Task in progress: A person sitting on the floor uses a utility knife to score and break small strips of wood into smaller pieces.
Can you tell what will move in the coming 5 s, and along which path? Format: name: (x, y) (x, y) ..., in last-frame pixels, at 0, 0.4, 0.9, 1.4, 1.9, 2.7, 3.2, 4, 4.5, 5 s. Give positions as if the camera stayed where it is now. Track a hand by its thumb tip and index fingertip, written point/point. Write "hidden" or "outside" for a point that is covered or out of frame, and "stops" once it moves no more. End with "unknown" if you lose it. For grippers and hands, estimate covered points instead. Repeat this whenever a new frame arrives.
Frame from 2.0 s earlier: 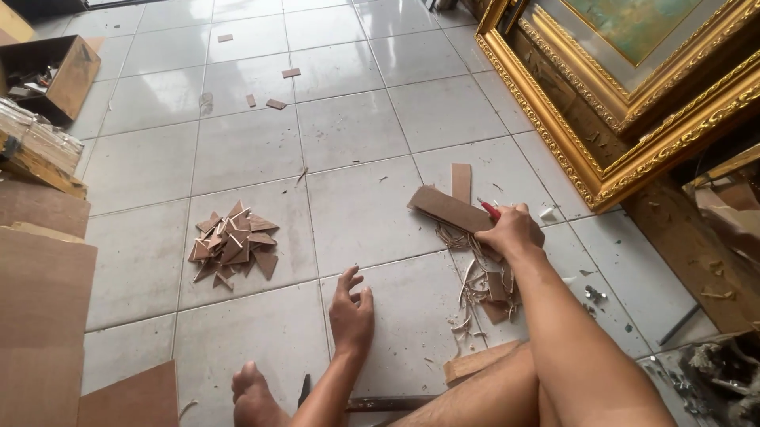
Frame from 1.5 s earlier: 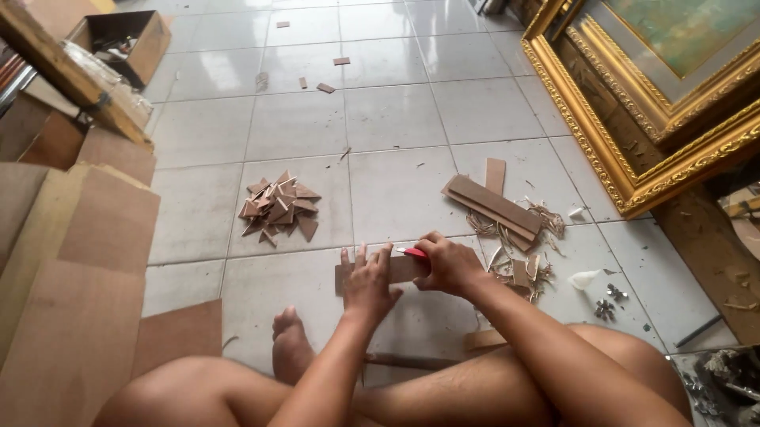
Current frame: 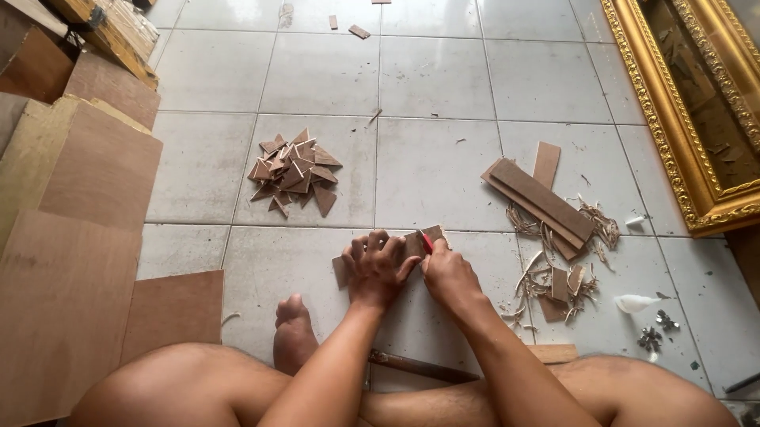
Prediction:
red utility knife: (427, 243) (427, 247) (445, 282) (472, 244) (492, 228) (443, 258) (434, 252) (446, 291) (453, 265) (499, 234)
brown plywood strip: (389, 255) (390, 258) (391, 256) (429, 269) (418, 251) (415, 258) (418, 254) (421, 255) (425, 290) (402, 257)
small plywood square: hidden hidden hidden hidden (475, 249) (493, 257) stops
left hand: (415, 258)/(400, 246) (415, 261)/(399, 249) (409, 260)/(394, 236) (423, 276)/(423, 272) (424, 259)/(411, 242) (420, 270)/(414, 256) (421, 270)/(418, 260) (420, 269)/(411, 261) (427, 281)/(423, 279) (399, 252)/(396, 248)
right hand: (430, 257)/(439, 254) (431, 261)/(440, 258) (441, 305)/(449, 301) (454, 263)/(460, 257) (473, 244)/(483, 242) (442, 271)/(442, 270) (440, 265)/(446, 264) (450, 307)/(458, 308) (441, 281)/(445, 272) (479, 241)/(483, 235)

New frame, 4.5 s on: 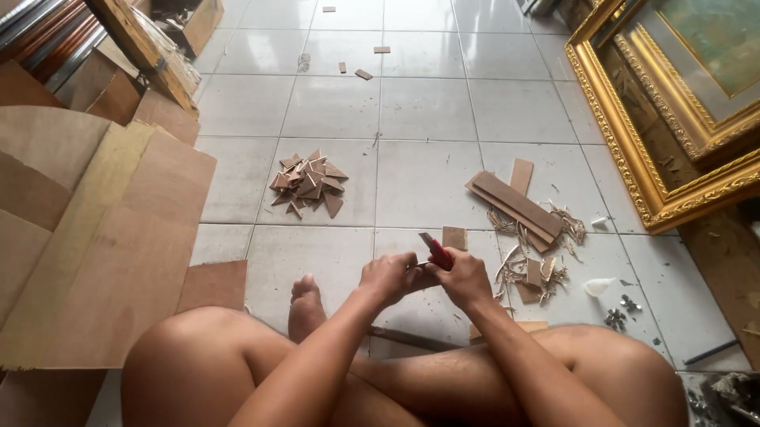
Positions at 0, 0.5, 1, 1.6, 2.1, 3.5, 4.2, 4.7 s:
red utility knife: (437, 251) (478, 231) (467, 238) (443, 245) (430, 248) (461, 251) (488, 227) (480, 214)
brown plywood strip: (414, 275) (396, 250) (412, 253) (419, 250) (416, 248) (422, 261) (408, 256) (416, 241)
small plywood square: hidden (451, 233) (465, 217) (465, 217) (465, 217) (465, 217) (465, 217) hidden
left hand: (417, 268)/(414, 269) (393, 244)/(391, 243) (416, 256)/(411, 223) (416, 265)/(411, 249) (418, 263)/(412, 254) (414, 275)/(409, 246) (404, 249)/(408, 243) (403, 243)/(397, 238)
right hand: (427, 265)/(431, 259) (461, 236)/(465, 234) (451, 235)/(452, 230) (440, 252)/(443, 253) (434, 257)/(441, 258) (446, 265)/(449, 266) (471, 235)/(473, 234) (467, 218)/(470, 214)

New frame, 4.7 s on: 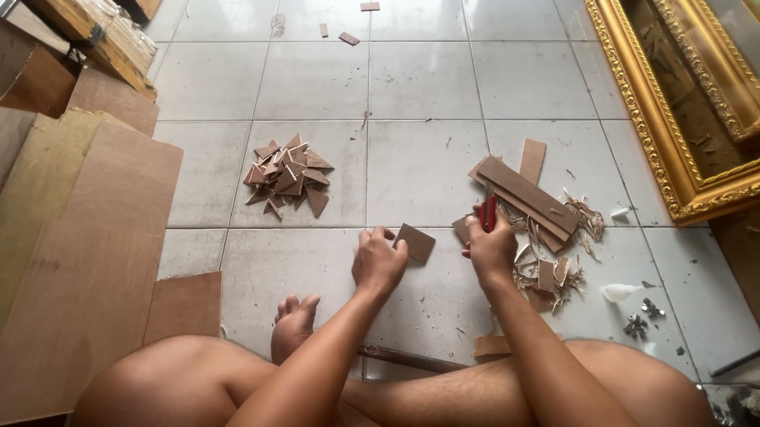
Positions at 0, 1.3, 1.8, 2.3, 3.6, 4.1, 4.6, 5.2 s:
red utility knife: (488, 213) (429, 247) (436, 266) (457, 255) (423, 261) (442, 243) (453, 239) (426, 243)
brown plywood strip: (413, 243) (414, 251) (418, 251) (412, 261) (373, 237) (416, 246) (420, 250) (419, 244)
narrow plywood offcut: hidden hidden hidden hidden (403, 295) (392, 308) stops
left hand: (398, 246)/(392, 238) (414, 265)/(405, 256) (415, 265)/(404, 260) (409, 269)/(408, 256) (376, 242)/(374, 224) (414, 248)/(411, 227) (406, 264)/(411, 258) (410, 259)/(412, 258)
right hand: (473, 219)/(476, 212) (434, 263)/(442, 261) (441, 286)/(447, 281) (446, 273)/(447, 262) (411, 283)/(413, 279) (419, 261)/(425, 254) (439, 253)/(444, 249) (427, 256)/(437, 255)

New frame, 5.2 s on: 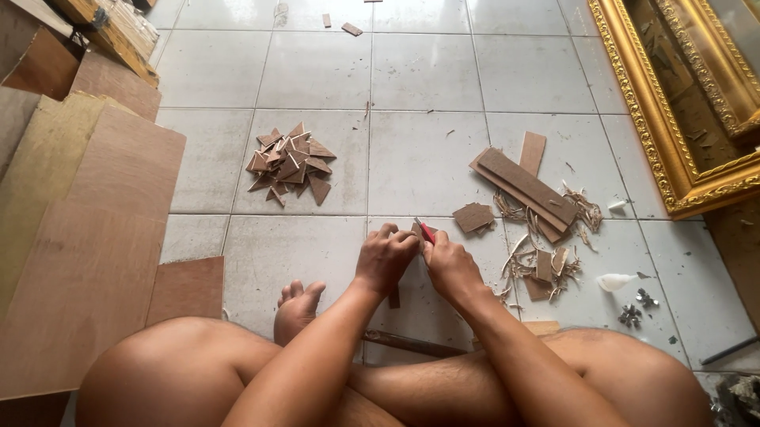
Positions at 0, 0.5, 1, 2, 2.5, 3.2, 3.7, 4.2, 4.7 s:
red utility knife: (426, 232) (424, 234) (423, 235) (442, 273) (459, 230) (446, 227) (433, 229) stops
left hand: (410, 249)/(412, 247) (414, 249)/(410, 248) (417, 247)/(407, 244) (415, 244)/(407, 241) (407, 224)/(410, 228) (408, 245)/(416, 242) (416, 243)/(415, 244) (418, 243)/(414, 241) (423, 242)/(414, 240)
right hand: (427, 244)/(437, 245) (428, 245)/(436, 246) (427, 247)/(434, 247) (448, 289)/(456, 289) (445, 241)/(449, 245) (442, 239)/(448, 241) (432, 241)/(441, 242) stops

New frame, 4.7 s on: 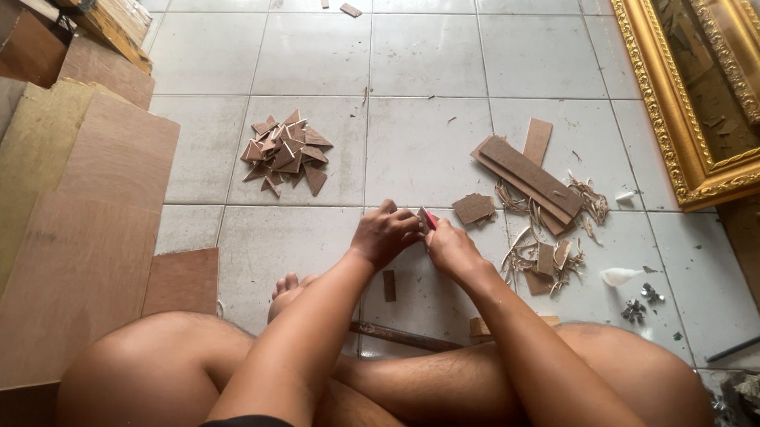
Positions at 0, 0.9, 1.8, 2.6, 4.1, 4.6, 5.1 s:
red utility knife: (429, 219) (440, 255) (448, 233) (442, 220) (447, 224) (413, 249) (416, 249)
brown plywood strip: (422, 222) (426, 226) (394, 237) (414, 236) (398, 225) (391, 232) (390, 234)
left hand: (421, 232)/(413, 230) (418, 234)/(410, 228) (375, 230)/(376, 231) (405, 223)/(406, 226) (401, 230)/(399, 221) (386, 236)/(392, 233) (384, 237)/(390, 235)
right hand: (431, 231)/(439, 234) (443, 272)/(450, 274) (432, 247)/(434, 244) (429, 230)/(427, 232) (431, 235)/(435, 234) (418, 265)/(428, 263) (423, 264)/(431, 265)

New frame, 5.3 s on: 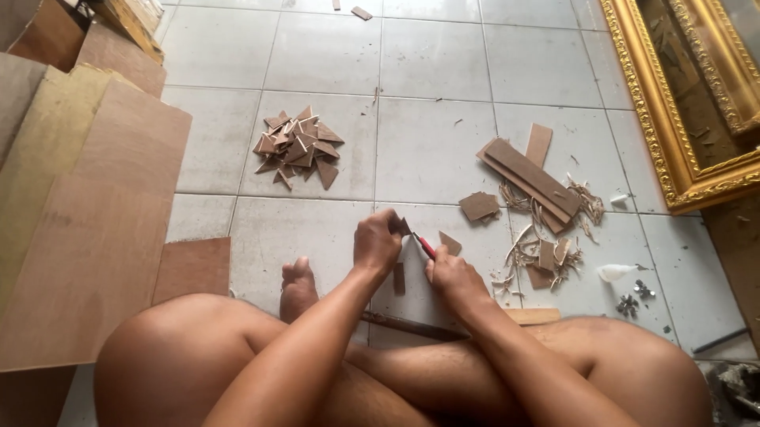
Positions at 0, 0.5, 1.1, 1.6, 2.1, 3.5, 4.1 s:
red utility knife: (425, 247) (454, 219) (438, 247) (427, 256) (426, 258) (426, 251) (423, 248)
brown plywood strip: (403, 227) (419, 231) (398, 236) stops
left hand: (398, 231)/(404, 229) (418, 232)/(413, 230) (394, 234)/(392, 245) (392, 240)/(397, 250) stops
right hand: (431, 261)/(441, 262) (437, 231)/(440, 234) (435, 252)/(440, 261) (422, 261)/(439, 279) (420, 260)/(438, 281) (423, 250)/(441, 272) (421, 247)/(440, 269)

